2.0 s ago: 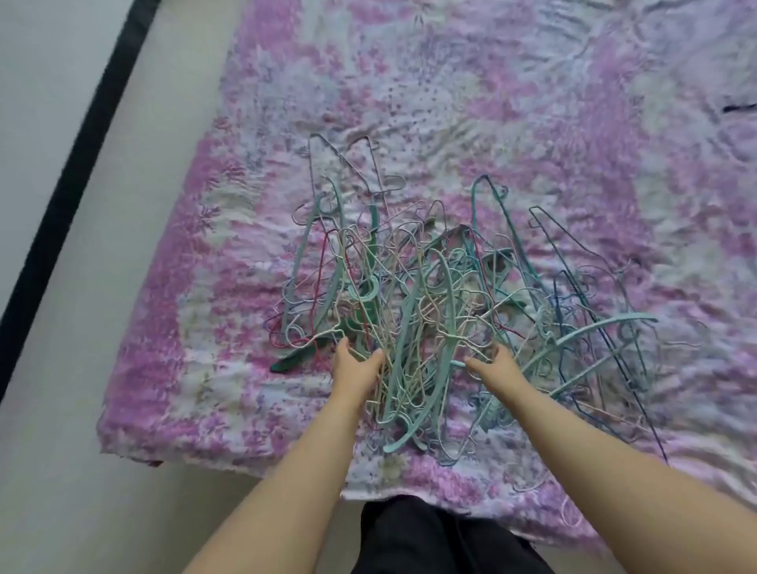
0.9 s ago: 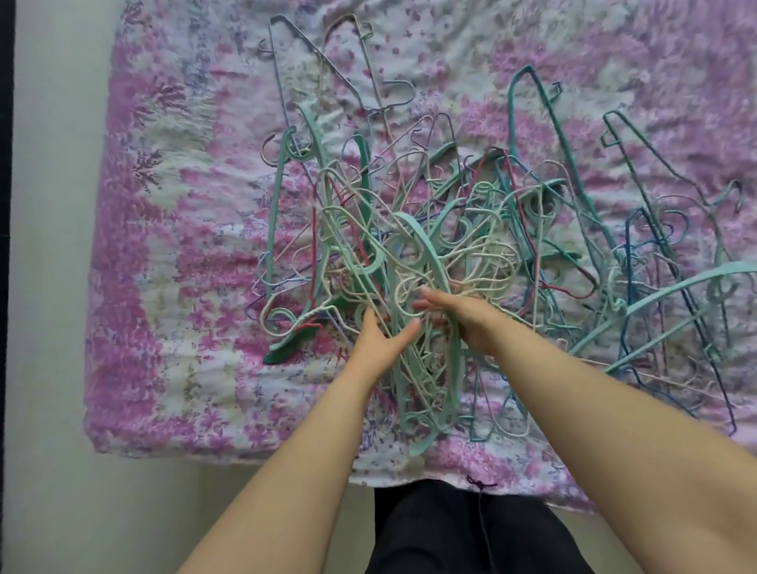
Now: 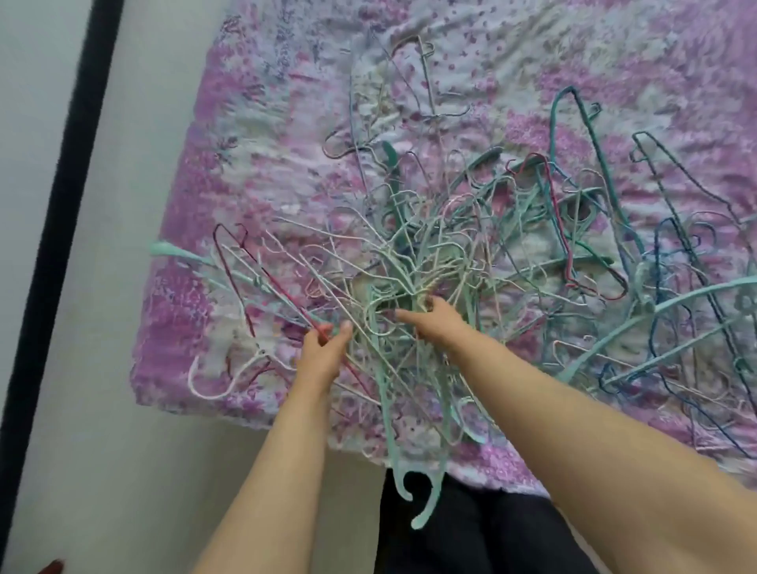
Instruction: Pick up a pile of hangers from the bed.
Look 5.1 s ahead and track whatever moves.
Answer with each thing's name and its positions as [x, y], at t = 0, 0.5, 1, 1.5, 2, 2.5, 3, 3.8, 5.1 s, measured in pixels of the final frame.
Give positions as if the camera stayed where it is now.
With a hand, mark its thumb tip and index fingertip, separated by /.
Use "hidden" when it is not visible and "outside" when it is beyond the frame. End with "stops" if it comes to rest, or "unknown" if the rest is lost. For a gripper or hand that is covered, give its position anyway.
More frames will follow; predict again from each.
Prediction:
bunch of assorted hangers: [349, 325] [342, 321] [362, 354] [423, 484] outside outside hidden hidden hidden
teal plastic hanger: hidden hidden hidden hidden hidden hidden hidden outside [0, 485]
left hand: [350, 319]/[337, 328] [388, 321]/[347, 342] [398, 360]/[365, 359] [432, 401]/[411, 406] [438, 513]/[438, 536] unknown
right hand: [391, 308]/[423, 297] [384, 338]/[419, 322] [405, 366]/[445, 373] [506, 536]/[504, 427] unknown

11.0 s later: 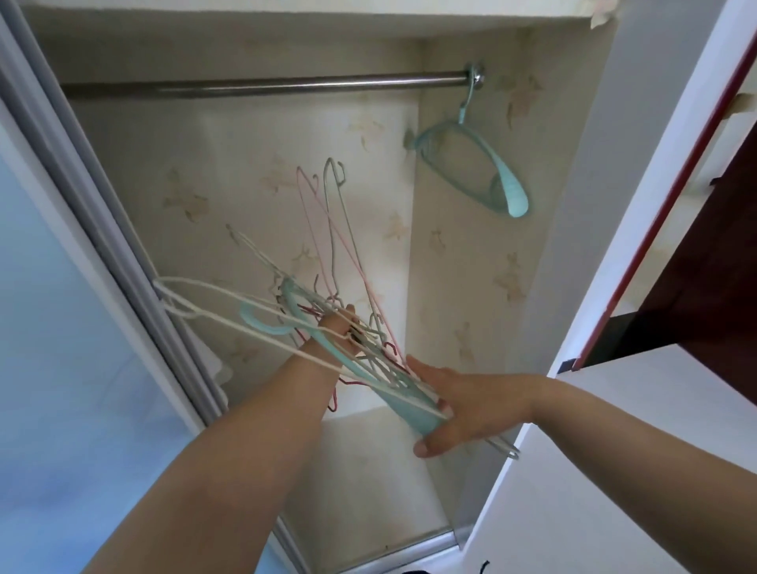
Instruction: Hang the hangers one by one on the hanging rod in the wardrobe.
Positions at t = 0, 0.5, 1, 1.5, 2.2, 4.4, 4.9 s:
bunch of assorted hangers: [349, 337] [363, 341] [349, 344] [350, 365] [343, 370] hidden [339, 364]
white wire hanger: hidden [421, 282] [445, 292] [458, 301] [509, 212] [460, 196] [467, 194]
pink wire hanger: hidden [363, 288] [397, 284] [406, 293] [369, 286] hidden [355, 300]
right hand: [411, 447]/[398, 356] [453, 298]/[429, 359] [481, 308]/[456, 374] [486, 309]/[460, 382] [569, 266]/[466, 318] [469, 188]/[473, 168] [383, 319]/[387, 334]

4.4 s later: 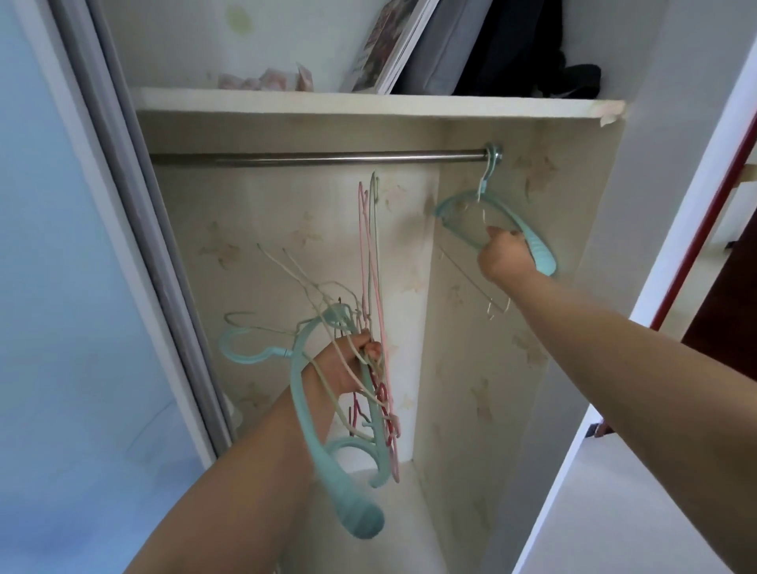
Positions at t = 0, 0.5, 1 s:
bunch of assorted hangers: hidden [358, 421] [353, 442]
white wire hanger: hidden [363, 343] [335, 383]
pink wire hanger: hidden [376, 356] [346, 390]
right hand: [488, 253]/[492, 234] [404, 377]/[405, 392] [411, 430]/[422, 462]

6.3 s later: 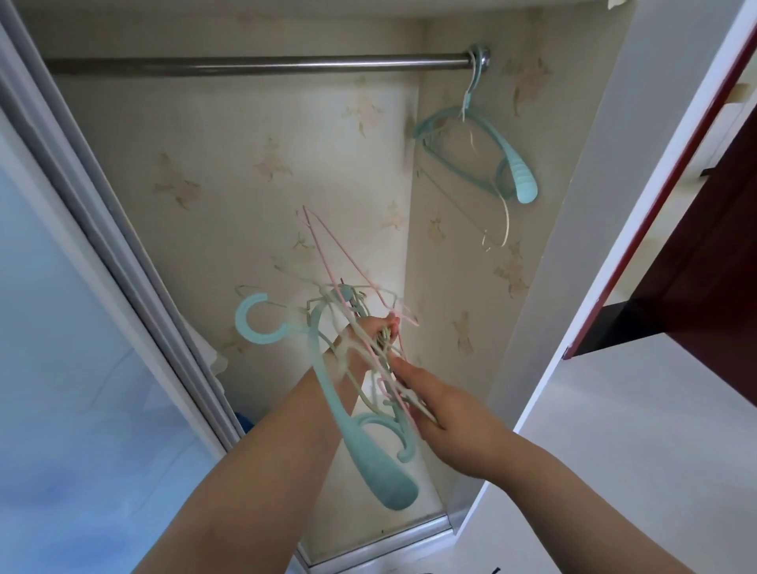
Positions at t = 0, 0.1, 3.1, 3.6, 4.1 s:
bunch of assorted hangers: [352, 373] [344, 376] [324, 365] [324, 347] [324, 327]
white wire hanger: [361, 343] [352, 346] [462, 167] stops
pink wire hanger: hidden hidden [403, 220] [406, 167] [422, 152]
right hand: [402, 405]/[381, 354] [402, 408]/[374, 365] [430, 333]/[438, 313] [463, 246]/[460, 178] [479, 217]/[465, 146]

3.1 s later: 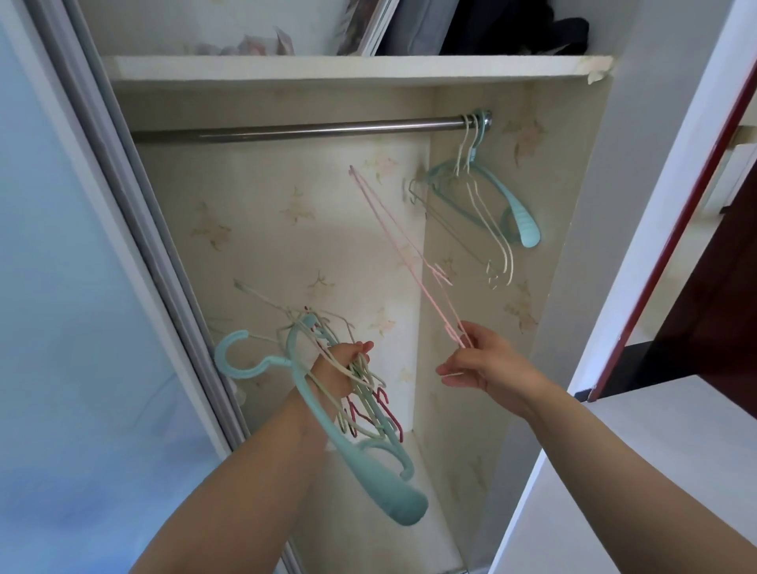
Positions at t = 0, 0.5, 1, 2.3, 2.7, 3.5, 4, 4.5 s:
bunch of assorted hangers: [341, 396] [341, 379] [342, 359] [358, 392] [340, 395] [338, 369] [343, 386] [372, 394]
pink wire hanger: [414, 260] [417, 215] [431, 201] [463, 225] stops
white wire hanger: hidden hidden [338, 285] [377, 298] [424, 283] [437, 209] [461, 227] [461, 227]
white wire hanger: hidden hidden hidden hidden [354, 309] [348, 289] [352, 306] [371, 314]
right hand: [442, 366]/[448, 346] [471, 284]/[467, 222] [486, 257]/[471, 195] [403, 333]/[392, 334] [482, 300]/[455, 333] [479, 209]/[457, 242] [481, 282]/[501, 285] [386, 352]/[396, 358]

